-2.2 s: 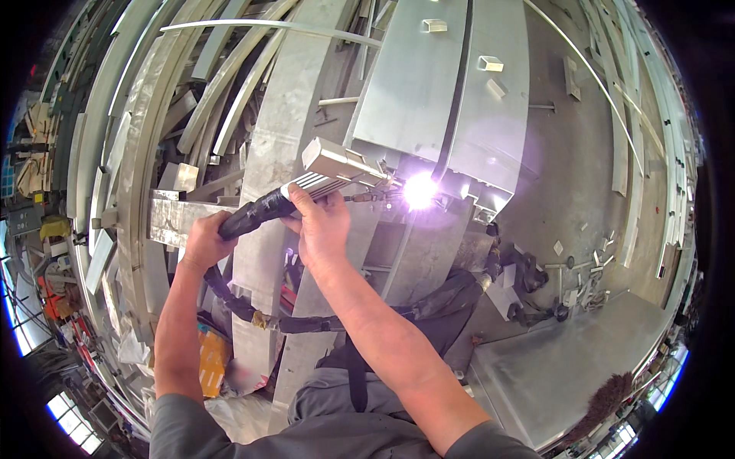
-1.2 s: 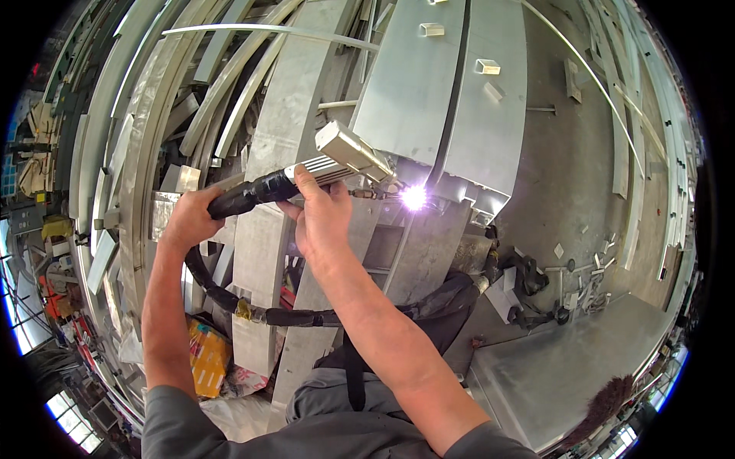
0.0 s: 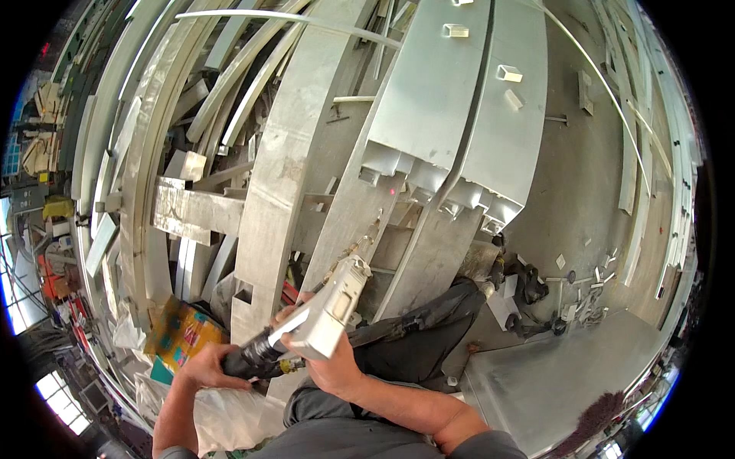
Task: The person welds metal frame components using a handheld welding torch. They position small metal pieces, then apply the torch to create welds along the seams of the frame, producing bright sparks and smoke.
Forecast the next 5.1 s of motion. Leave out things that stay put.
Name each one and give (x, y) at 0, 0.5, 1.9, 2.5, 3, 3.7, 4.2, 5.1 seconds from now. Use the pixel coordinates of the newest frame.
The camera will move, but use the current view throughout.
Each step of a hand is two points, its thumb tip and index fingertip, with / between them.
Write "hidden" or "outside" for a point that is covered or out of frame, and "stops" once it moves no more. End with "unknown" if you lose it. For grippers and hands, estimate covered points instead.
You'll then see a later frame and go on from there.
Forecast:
silver handheld laser welding torch: (325, 312) (392, 279) (393, 263) (391, 261) (390, 259) (394, 268) stops
left hand: (251, 383)/(244, 361) (322, 383)/(301, 371) (336, 376)/(317, 367) (331, 374)/(313, 366) (332, 373)/(316, 363) (333, 381)/(315, 370) stops
right hand: (287, 336)/(300, 297) (352, 299)/(359, 286) (356, 286)/(365, 274) (350, 283)/(361, 272) (352, 280)/(360, 272) (355, 290)/(362, 277) (355, 286)/(362, 272) (359, 290)/(367, 278)

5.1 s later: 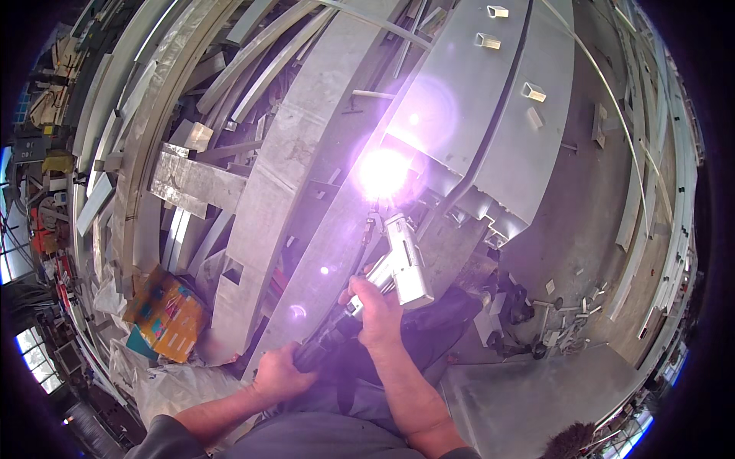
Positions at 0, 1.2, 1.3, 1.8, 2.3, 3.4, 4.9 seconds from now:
silver handheld laser welding torch: (395, 264) (398, 266) (399, 270) (346, 275) (341, 253) (344, 244) (340, 246)
left hand: (317, 371)/(300, 357) (324, 373)/(302, 359) (323, 377)/(301, 361) (271, 338)/(258, 313) (266, 324)/(258, 302) (268, 317)/(262, 295) (266, 318)/(258, 299)
right hand: (356, 285)/(365, 274) (361, 286)/(368, 275) (361, 295)/(368, 280) (310, 297)/(329, 272) (305, 272)/(328, 257) (309, 262)/(336, 245) (301, 270)/(326, 254)

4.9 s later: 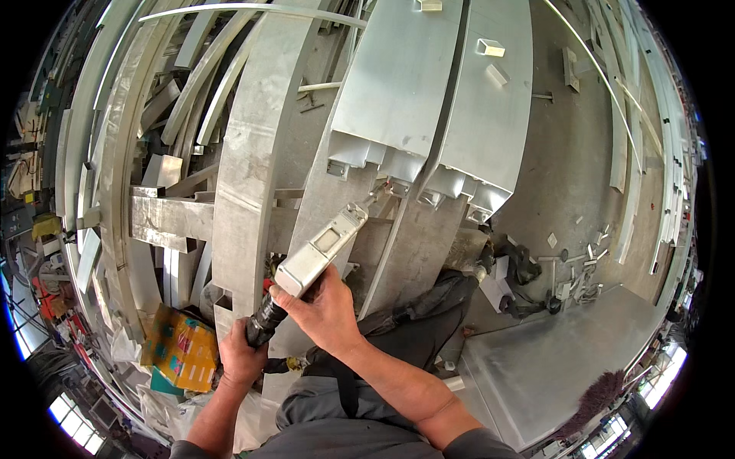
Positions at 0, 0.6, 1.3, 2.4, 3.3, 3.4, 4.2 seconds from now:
right hand: (277, 292)/(301, 268) (284, 287)/(303, 269) (276, 276)/(297, 260) (271, 298)/(296, 275) (278, 285)/(304, 264) (278, 284)/(304, 263) (277, 293)/(303, 271)

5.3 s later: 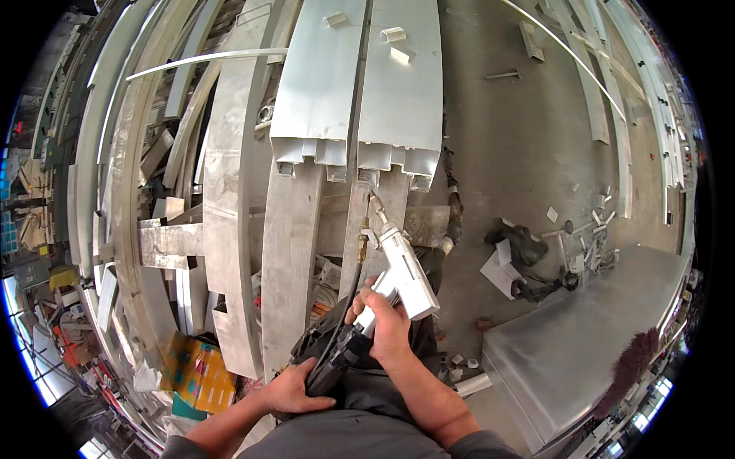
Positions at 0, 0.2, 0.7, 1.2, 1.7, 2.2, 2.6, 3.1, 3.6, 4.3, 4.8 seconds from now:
silver handheld laser welding torch: (396, 279) (403, 273) (408, 248) (422, 240) (422, 246) (421, 245) (416, 244) (422, 243) (423, 249) (418, 245) (418, 244)
left hand: (332, 404)/(321, 372) (348, 403)/(331, 371) (377, 383)/(362, 362) (410, 378)/(398, 356) (403, 383)/(391, 361) (397, 382)/(387, 361) (392, 380)/(383, 360) (400, 379)/(388, 359) (400, 385)/(384, 367) (390, 380)/(379, 360) (389, 380)/(379, 358)
right hand: (367, 295)/(366, 284) (377, 290)/(375, 283) (387, 265)/(383, 263) (401, 258)/(400, 256) (399, 270)/(398, 264) (395, 267)/(396, 262) (391, 268)/(391, 264) (398, 266)/(399, 263) (401, 274)/(399, 267) (393, 269)/(394, 264) (393, 269)/(395, 266)

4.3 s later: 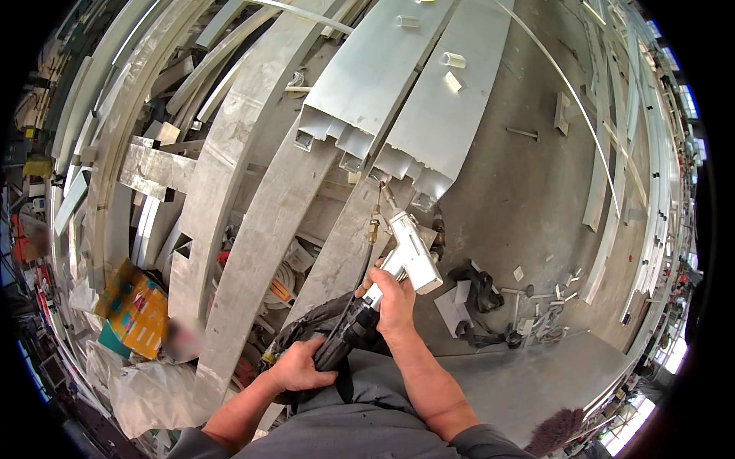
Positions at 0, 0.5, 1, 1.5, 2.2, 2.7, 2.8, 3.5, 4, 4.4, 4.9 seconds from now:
silver handheld laser welding torch: (404, 256) (404, 255) (406, 256) (409, 282) (405, 299) (419, 304) (424, 308) (474, 290) hidden (545, 170) (513, 161)
left hand: (336, 375)/(330, 352) (335, 374)/(330, 351) (342, 375)/(333, 353) (338, 396)/(326, 373) (323, 392)/(309, 357) (337, 404)/(322, 366) (339, 405)/(325, 369) (383, 410)/(378, 380) (593, 322)/(602, 272) (596, 270)/(587, 242) (572, 227)/(561, 220)
right hand: (376, 270)/(377, 266) (375, 270)/(377, 268) (381, 272)/(379, 271) (383, 304)/(381, 288) (377, 323)/(383, 300) (389, 326)/(393, 304) (395, 330)/(399, 309) (450, 328)/(449, 286) unknown

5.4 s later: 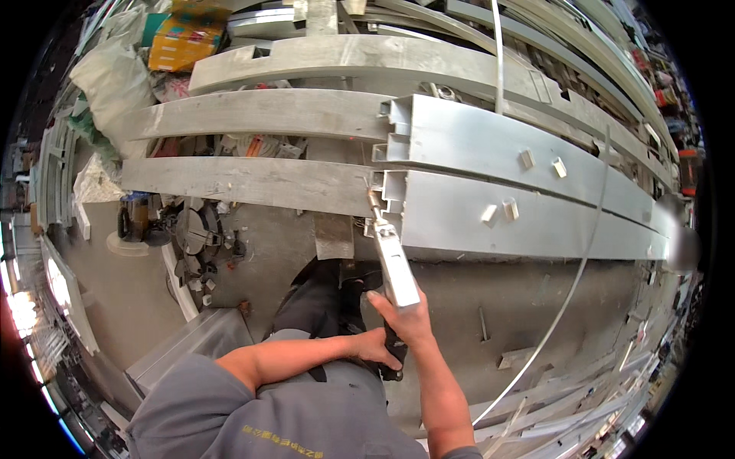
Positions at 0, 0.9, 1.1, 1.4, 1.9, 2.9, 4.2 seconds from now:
silver handheld laser welding torch: (394, 265) (331, 216) (325, 216) (328, 216) (358, 227) (376, 234) (360, 236)
left hand: (397, 365)/(404, 349) (367, 317)/(370, 305) (362, 318)/(364, 305) (361, 319)/(363, 309) (374, 331)/(374, 322) (377, 335)/(376, 328) (375, 339)/(374, 328)
right hand: (369, 298)/(388, 277) (312, 239)/(326, 224) (307, 239)/(323, 224) (307, 241)/(324, 227) (332, 253)/(344, 245) (350, 258)/(365, 252) (337, 256)/(352, 242)

